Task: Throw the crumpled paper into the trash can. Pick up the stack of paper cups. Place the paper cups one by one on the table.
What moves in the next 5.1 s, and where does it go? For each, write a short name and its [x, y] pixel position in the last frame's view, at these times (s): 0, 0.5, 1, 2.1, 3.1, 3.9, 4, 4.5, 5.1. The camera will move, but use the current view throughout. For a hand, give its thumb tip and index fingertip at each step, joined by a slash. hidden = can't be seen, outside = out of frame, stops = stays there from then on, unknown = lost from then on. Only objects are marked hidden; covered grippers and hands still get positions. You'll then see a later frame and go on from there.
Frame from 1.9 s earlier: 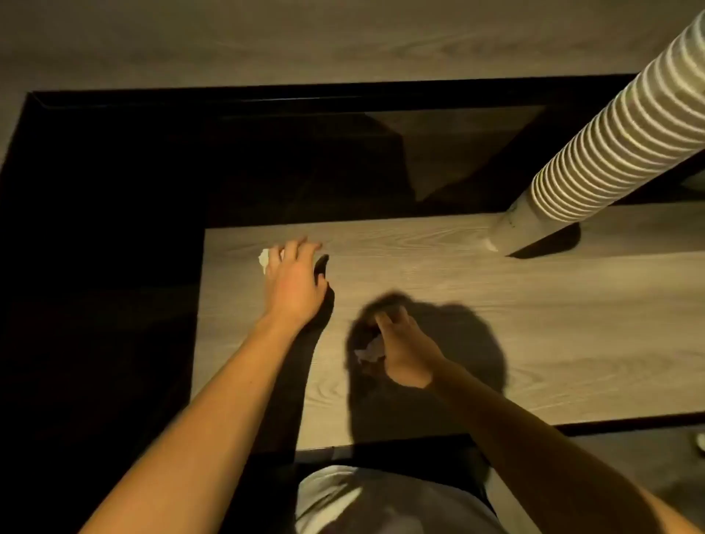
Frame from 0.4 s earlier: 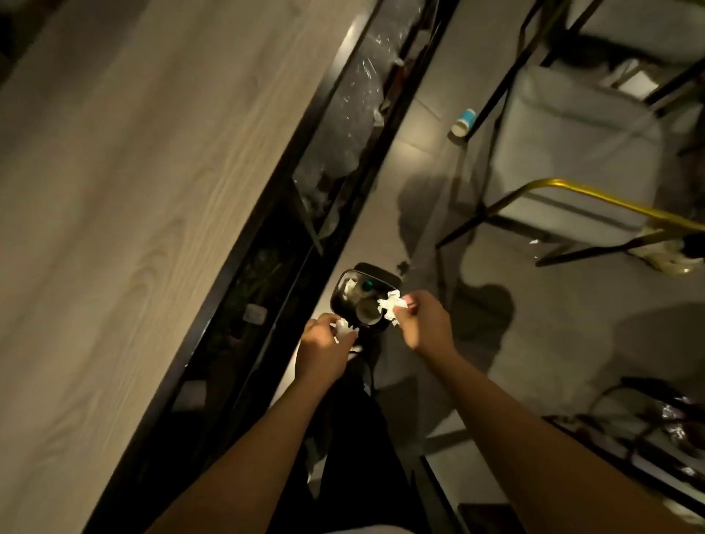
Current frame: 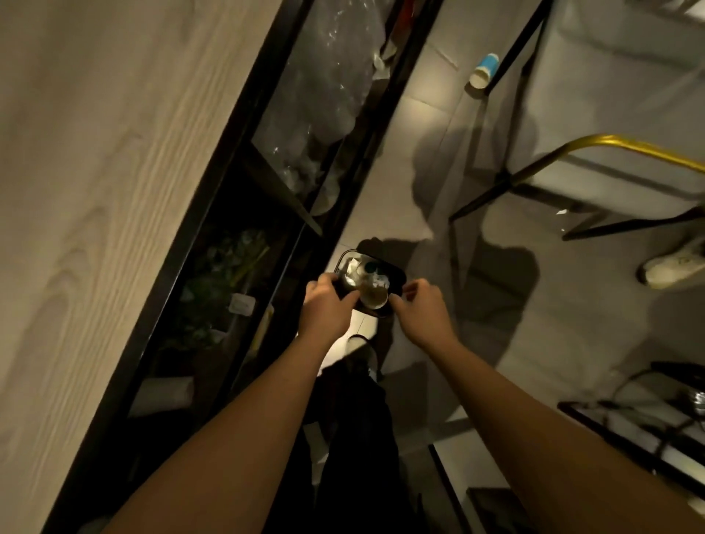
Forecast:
left hand: [358, 291]/[337, 276] [281, 305]/[288, 295] unknown
right hand: [388, 294]/[401, 290] [329, 306]/[337, 300] unknown

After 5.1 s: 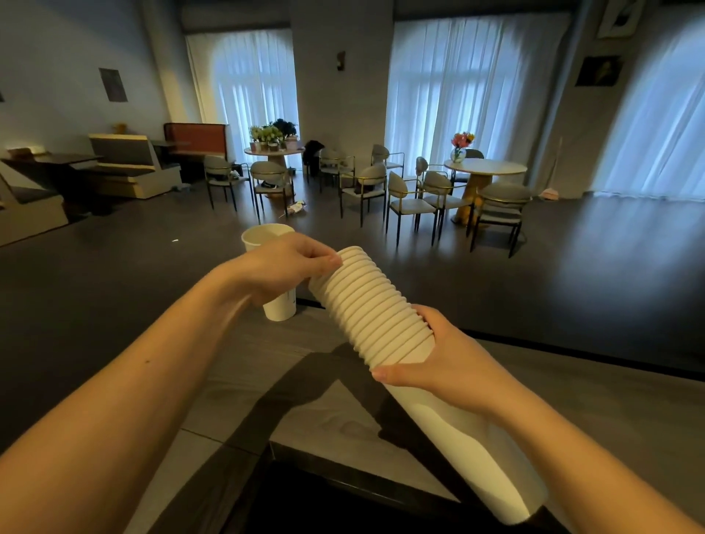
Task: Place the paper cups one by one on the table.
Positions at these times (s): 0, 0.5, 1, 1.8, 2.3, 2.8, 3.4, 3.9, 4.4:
stack of white paper cups: [421, 380] [466, 386] [459, 390] [473, 393] [516, 419] [500, 394] [542, 407] [620, 429] [612, 424]
white paper cup: hidden [372, 243] [325, 289] [320, 274] stops
white paper cup: hidden hidden hidden hidden hidden hidden hidden [483, 287] [460, 303]
left hand: [340, 258]/[353, 268] [385, 248]/[378, 249] [339, 272]/[330, 271] [400, 284]/[408, 288] [391, 276]/[385, 278] [391, 270]/[390, 257] [462, 282]/[468, 291] [469, 257]/[460, 241] [458, 285]/[455, 265]
right hand: [373, 377]/[399, 305] [424, 387]/[442, 309] [417, 384]/[440, 318] [431, 393]/[453, 314] [464, 404]/[480, 328] [457, 384]/[474, 311] [494, 403]/[510, 313] [560, 413]/[575, 326] [557, 405]/[571, 325]

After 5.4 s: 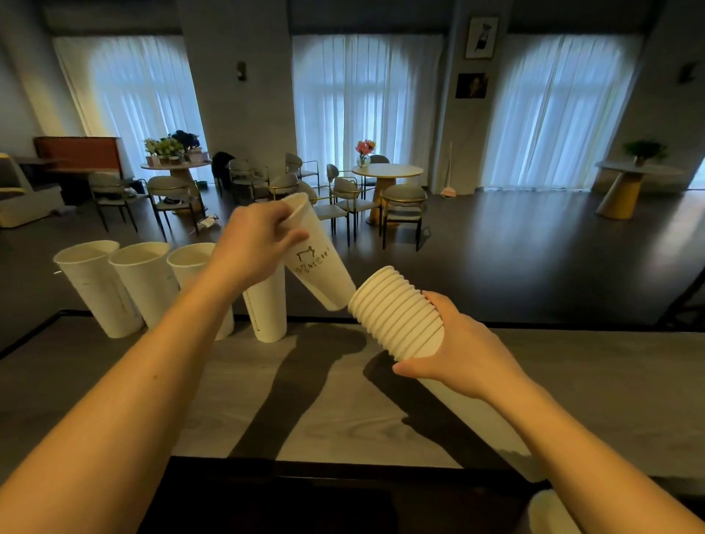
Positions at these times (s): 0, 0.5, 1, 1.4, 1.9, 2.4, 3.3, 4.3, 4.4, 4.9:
stack of white paper cups: [438, 372] [427, 363] [437, 366] [488, 374] [505, 369] [504, 368] [586, 390] [613, 389] [622, 393] [670, 403]
white paper cup with logo: [315, 255] [325, 296] stops
white paper cup with bold text: hidden hidden hidden [396, 255] [381, 303] [387, 294] stops
white paper cup: hidden hidden hidden hidden hidden hidden [469, 281] [447, 290] stops
left hand: [304, 227]/[293, 230] [330, 277]/[331, 270] [380, 256]/[390, 278] [389, 230]/[387, 222] [392, 287]/[390, 272] [428, 252]/[422, 236] [472, 262]/[456, 253] [572, 297]/[568, 315] [574, 308]/[570, 316] [562, 264]/[550, 256]
right hand: [391, 371]/[417, 290] [382, 358]/[407, 287] [392, 362]/[416, 285] [441, 371]/[463, 286] [456, 365]/[484, 290] [456, 365]/[480, 291] [534, 383]/[558, 304] [554, 378]/[580, 296] [561, 386]/[586, 300] [605, 384]/[638, 308]

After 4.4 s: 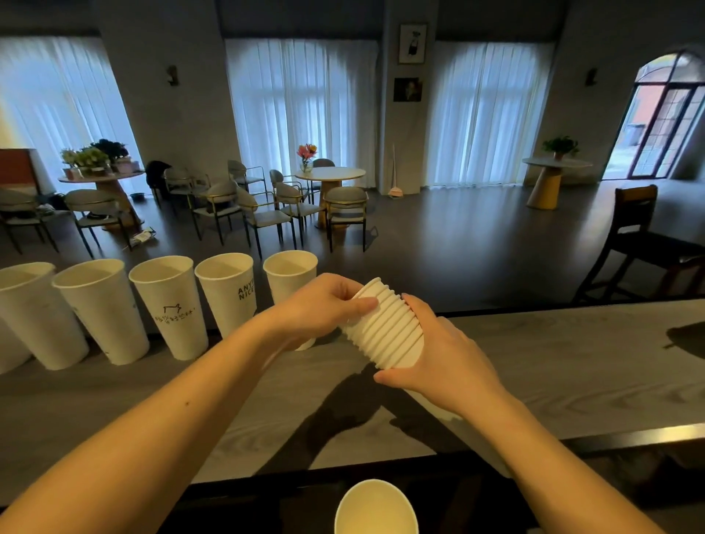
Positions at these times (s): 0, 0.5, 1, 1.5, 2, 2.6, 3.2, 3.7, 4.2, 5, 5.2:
stack of white paper cups: [424, 377] [473, 379] [464, 375] [475, 378] [517, 391] [529, 409] [550, 379] [561, 370] [603, 383] [590, 383] [540, 389]
white paper cup with logo: hidden [374, 275] [360, 298] [357, 285] stops
white paper cup: hidden hidden hidden hidden [431, 271] [418, 306] [413, 298] [407, 284] stops
white paper cup: hidden hidden hidden hidden hidden hidden hidden hidden [472, 295] [471, 293] [473, 278]
left hand: [376, 300]/[380, 308] [376, 258]/[364, 251] [373, 288]/[370, 261] [439, 300]/[445, 315] [432, 235]/[421, 233] [434, 289]/[430, 277] [434, 285]/[422, 265] [524, 298]/[524, 305] [501, 277]/[485, 261] [511, 249]/[500, 233] [505, 279]/[495, 285]
right hand: [372, 376]/[402, 290] [421, 369]/[454, 293] [417, 367]/[448, 295] [422, 369]/[454, 291] [457, 373]/[490, 297] [464, 381]/[509, 306] [490, 366]/[514, 291] [502, 358]/[526, 281] [543, 354]/[571, 293] [526, 358]/[544, 288] [473, 366]/[490, 291]

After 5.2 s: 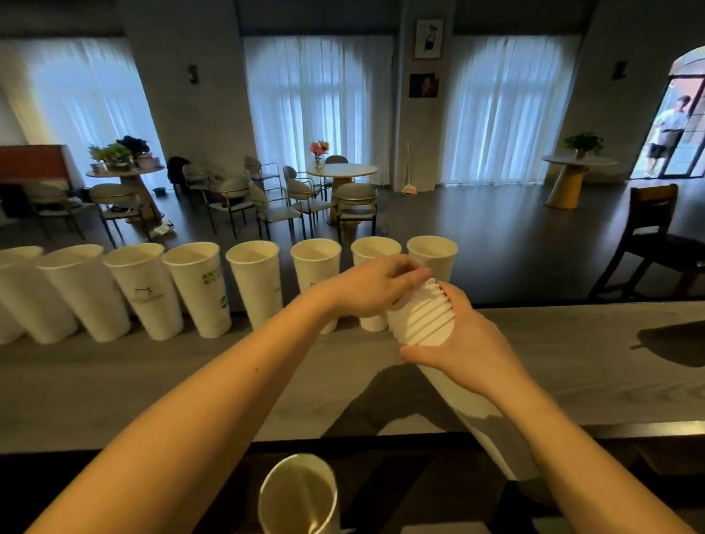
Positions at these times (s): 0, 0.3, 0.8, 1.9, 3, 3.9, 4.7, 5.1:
stack of white paper cups: [457, 377] [299, 392] outside outside outside outside [25, 396] [21, 396]
left hand: [428, 270]/[427, 277] [249, 293]/[260, 321] outside outside outside outside outside outside
right hand: [395, 353]/[424, 283] [218, 373]/[263, 287] outside outside outside outside outside/[33, 312] outside/[40, 305]

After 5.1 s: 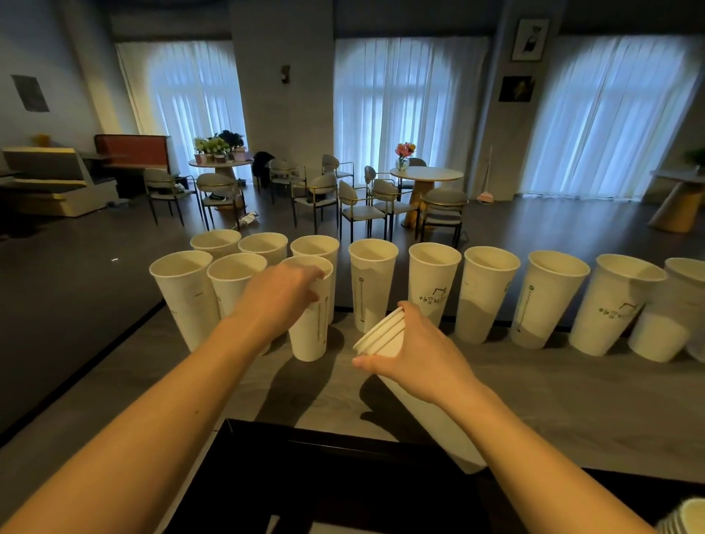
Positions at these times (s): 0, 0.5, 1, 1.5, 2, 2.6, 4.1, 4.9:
stack of white paper cups: [419, 388] [440, 392] [485, 404] [497, 393] [513, 393] hidden hidden hidden
shorter stack of white paper cups: [685, 517] [685, 517] [685, 517] [685, 517] [685, 517] [685, 517] [685, 517] outside
white paper cup with logo: hidden hidden [377, 307] [367, 317] [358, 304] stops
white paper cup with logo: hidden hidden hidden hidden hidden [549, 363] [516, 334] [516, 334]
left hand: [318, 291]/[325, 268] [404, 326]/[407, 348] [381, 283]/[375, 279] [391, 294]/[386, 265] [486, 339]/[489, 354] [464, 301]/[458, 297] outside outside
right hand: [352, 359]/[394, 297] [375, 359]/[399, 318] [421, 380]/[450, 325] [433, 365]/[460, 303] [442, 371]/[469, 297] [510, 331]/[535, 289] outside outside

